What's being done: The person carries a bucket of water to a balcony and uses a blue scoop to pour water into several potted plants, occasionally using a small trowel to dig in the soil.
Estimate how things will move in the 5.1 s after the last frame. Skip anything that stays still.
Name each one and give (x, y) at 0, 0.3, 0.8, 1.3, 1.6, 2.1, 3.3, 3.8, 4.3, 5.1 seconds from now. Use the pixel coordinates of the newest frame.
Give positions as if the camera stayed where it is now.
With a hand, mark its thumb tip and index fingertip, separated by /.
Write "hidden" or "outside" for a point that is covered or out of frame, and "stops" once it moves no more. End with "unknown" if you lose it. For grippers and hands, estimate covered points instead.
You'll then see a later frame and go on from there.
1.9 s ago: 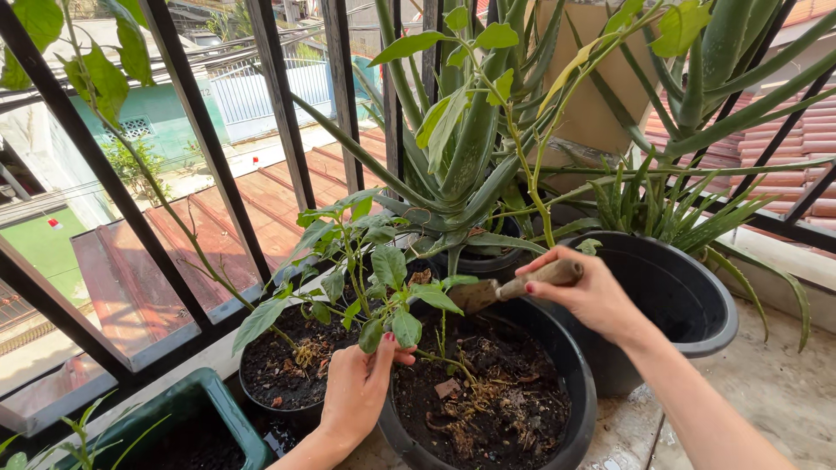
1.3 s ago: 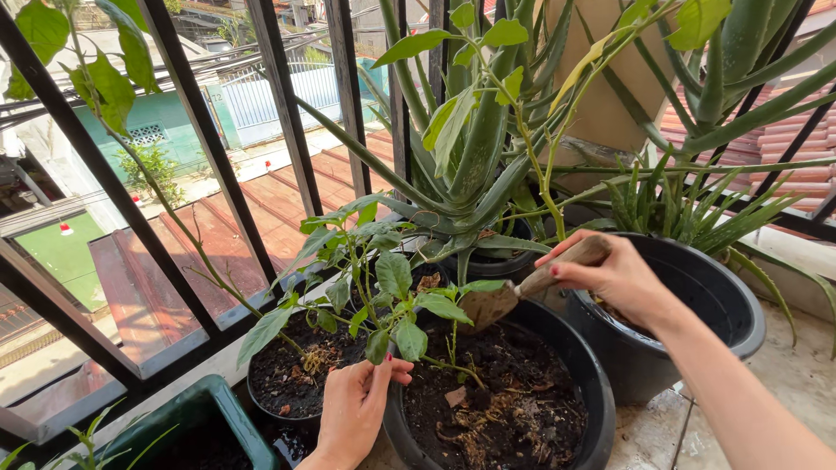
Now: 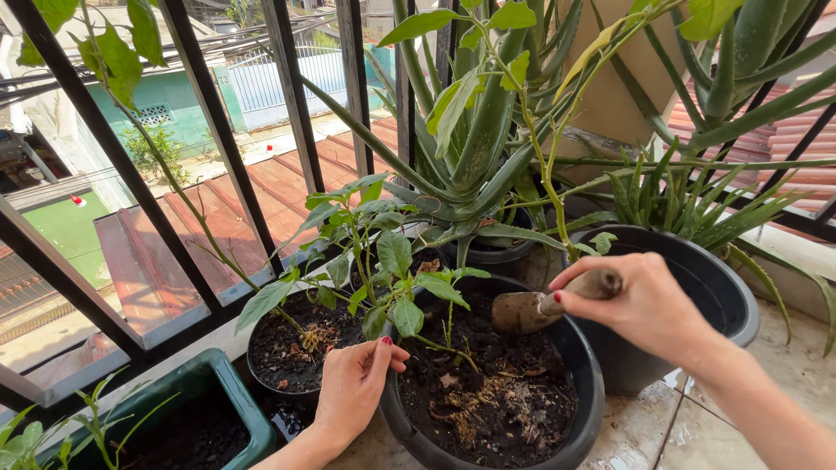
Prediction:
small trowel with wooden handle: (549, 304) (578, 336) (566, 376) (528, 386) (509, 379) (468, 401) (433, 396) (492, 382) (518, 387) (561, 344)
left hand: (388, 339)/(402, 357) (405, 329)/(416, 347) (414, 338)/(423, 358) (404, 338)/(414, 359) (400, 342)/(410, 364) (403, 329)/(415, 351) (389, 325)/(401, 345) (384, 329)/(397, 349) (419, 330)/(430, 352) (424, 337)/(436, 359)
right hand: (561, 296)/(560, 287) (572, 301)/(584, 302) (571, 340)/(577, 336) (539, 379)/(533, 371) (514, 372)/(518, 369) (484, 371)/(493, 369) (427, 378)/(439, 375) (510, 365)/(515, 358) (539, 403)/(534, 385) (600, 314)/(592, 311)

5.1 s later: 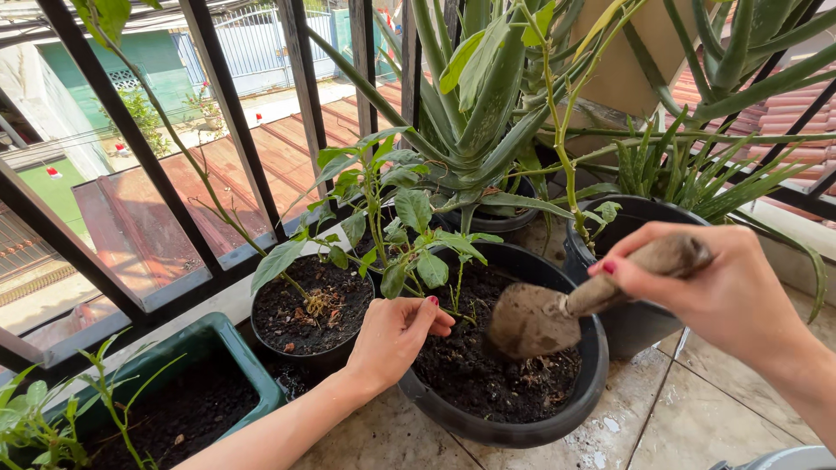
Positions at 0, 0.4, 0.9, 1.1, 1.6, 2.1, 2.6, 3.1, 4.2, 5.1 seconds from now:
small trowel with wooden handle: (577, 302) (600, 286) (603, 287) (616, 259) (587, 313) (536, 326) (519, 339) (497, 314) (575, 309) (599, 256)
left hand: (437, 298)/(447, 320) (436, 299)/(448, 320) (438, 294)/(449, 317) (439, 296)/(447, 319) (454, 323)/(434, 345) (439, 296)/(443, 307) (418, 292)/(417, 325) (405, 281)/(398, 311) (448, 308)/(448, 348) (465, 304)/(477, 334)
right hand: (618, 271)/(609, 269) (649, 236)/(640, 245) (656, 229)/(649, 239) (650, 236)/(648, 235) (613, 344)/(607, 324) (562, 295)/(559, 293) (538, 328)/(532, 323) (511, 293)/(506, 291) (599, 271)/(588, 277) (621, 209)/(617, 217)

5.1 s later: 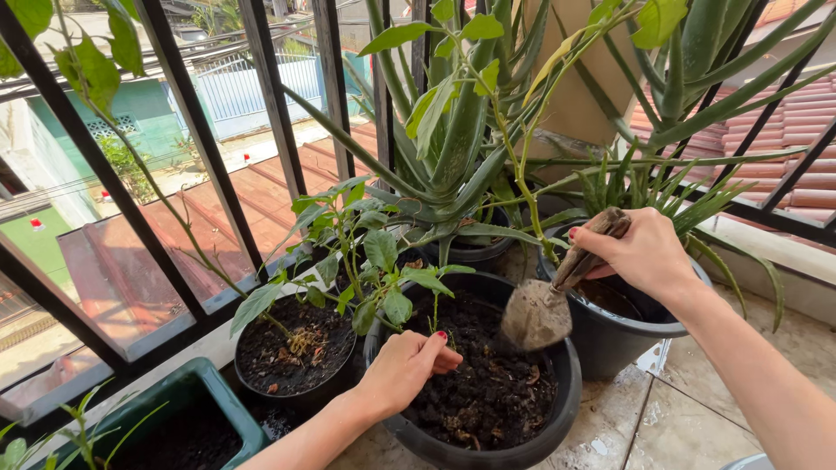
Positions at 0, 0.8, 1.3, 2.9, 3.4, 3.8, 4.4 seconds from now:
small trowel with wooden handle: (563, 279) (526, 285) (541, 263) (532, 306) stops
blue plastic water scoop: hidden hidden hidden outside outside (691, 428) outside
left hand: (441, 332)/(456, 360) (456, 382)/(462, 375) (452, 383)/(458, 377) (804, 406)/(824, 428) (751, 419)/(764, 459) (458, 101)/(496, 125) (378, 200)/(366, 210)
right hand: (577, 236)/(575, 242) (533, 254)/(542, 252) (525, 243)/(535, 242) outside outside unknown

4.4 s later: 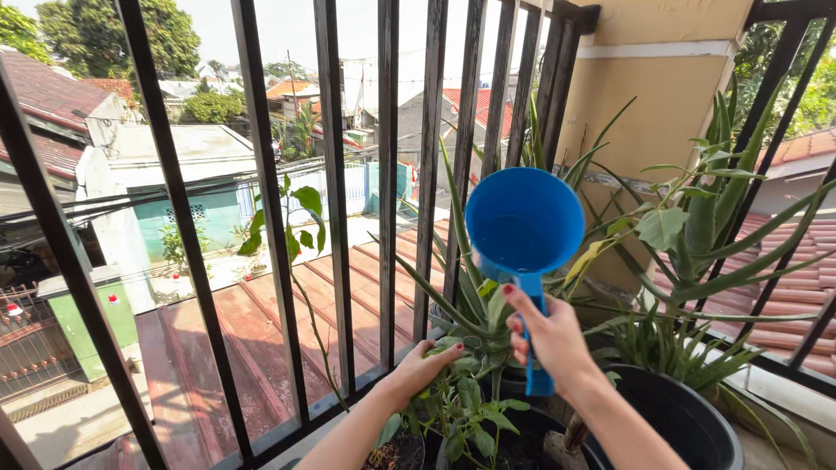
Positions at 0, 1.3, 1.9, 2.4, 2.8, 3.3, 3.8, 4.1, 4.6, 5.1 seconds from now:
blue plastic water scoop: (525, 238) (478, 241) (397, 187) (421, 177) (414, 163) (399, 140) (421, 134) (414, 145) (464, 203) (491, 240)
left hand: (460, 346)/(444, 346) (476, 322)/(470, 320) (333, 285)/(308, 295) (339, 262)/(325, 287) (347, 263)/(331, 254) (373, 252)/(368, 253) (390, 255)/(397, 250) (373, 252)/(381, 249) (381, 292)/(340, 259) (483, 291)/(485, 294)
right hand: (512, 291)/(510, 304) (470, 276)/(475, 297) (375, 215)/(377, 248) (407, 214)/(415, 250) (394, 198)/(403, 238) (383, 180)/(394, 213) (401, 168)/(406, 197) (405, 179)/(414, 207) (452, 226)/(450, 250) (482, 274)/(496, 293)

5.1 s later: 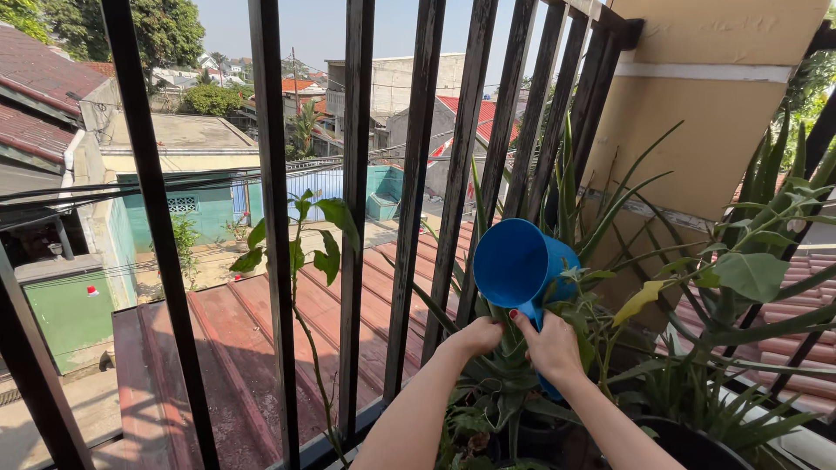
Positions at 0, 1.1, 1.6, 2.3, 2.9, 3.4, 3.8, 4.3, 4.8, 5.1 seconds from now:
blue plastic water scoop: (524, 272) outside outside outside outside outside outside outside outside hidden
left hand: (502, 323)/(503, 326) outside outside outside outside outside unknown
right hand: (513, 312)/(527, 333) outside outside outside unknown

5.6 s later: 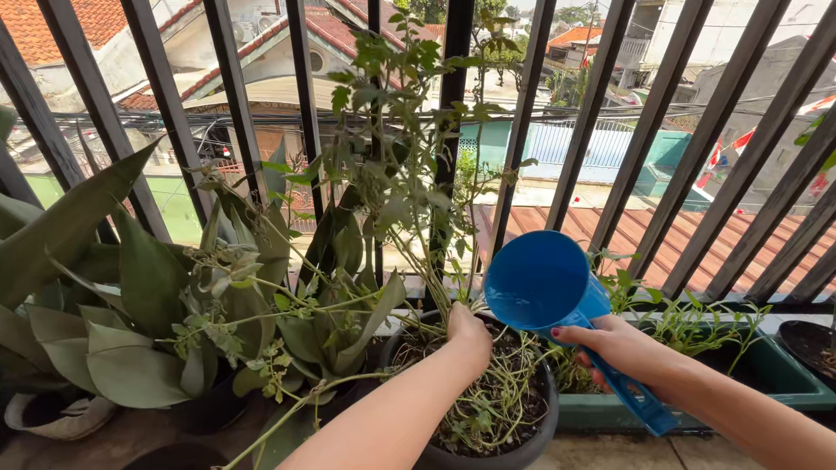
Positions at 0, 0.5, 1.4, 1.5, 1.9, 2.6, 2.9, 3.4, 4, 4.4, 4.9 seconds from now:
blue plastic water scoop: (547, 292) (552, 241) (539, 58) (535, 56) (555, 63) (570, 9) (551, 18) (550, 147) (543, 274) (541, 283) (526, 286)
left hand: (473, 360)/(473, 349) (450, 291)/(444, 312) (471, 161)/(465, 171) (471, 159)/(463, 174) (482, 161)/(478, 159) (481, 165)/(476, 163) (460, 170)/(463, 175) (422, 219)/(392, 216) (494, 323)/(489, 278) (521, 376)/(508, 319) (464, 332)/(459, 321)
right hand: (555, 331)/(579, 353) (553, 267)/(573, 293) (480, 107)/(478, 126) (479, 103)/(476, 120) (495, 113)/(494, 119) (507, 79)/(502, 88) (491, 88)/(487, 96) (521, 184)/(522, 198) (525, 307)/(536, 323) (520, 313)/(536, 326) (509, 322)/(526, 335)

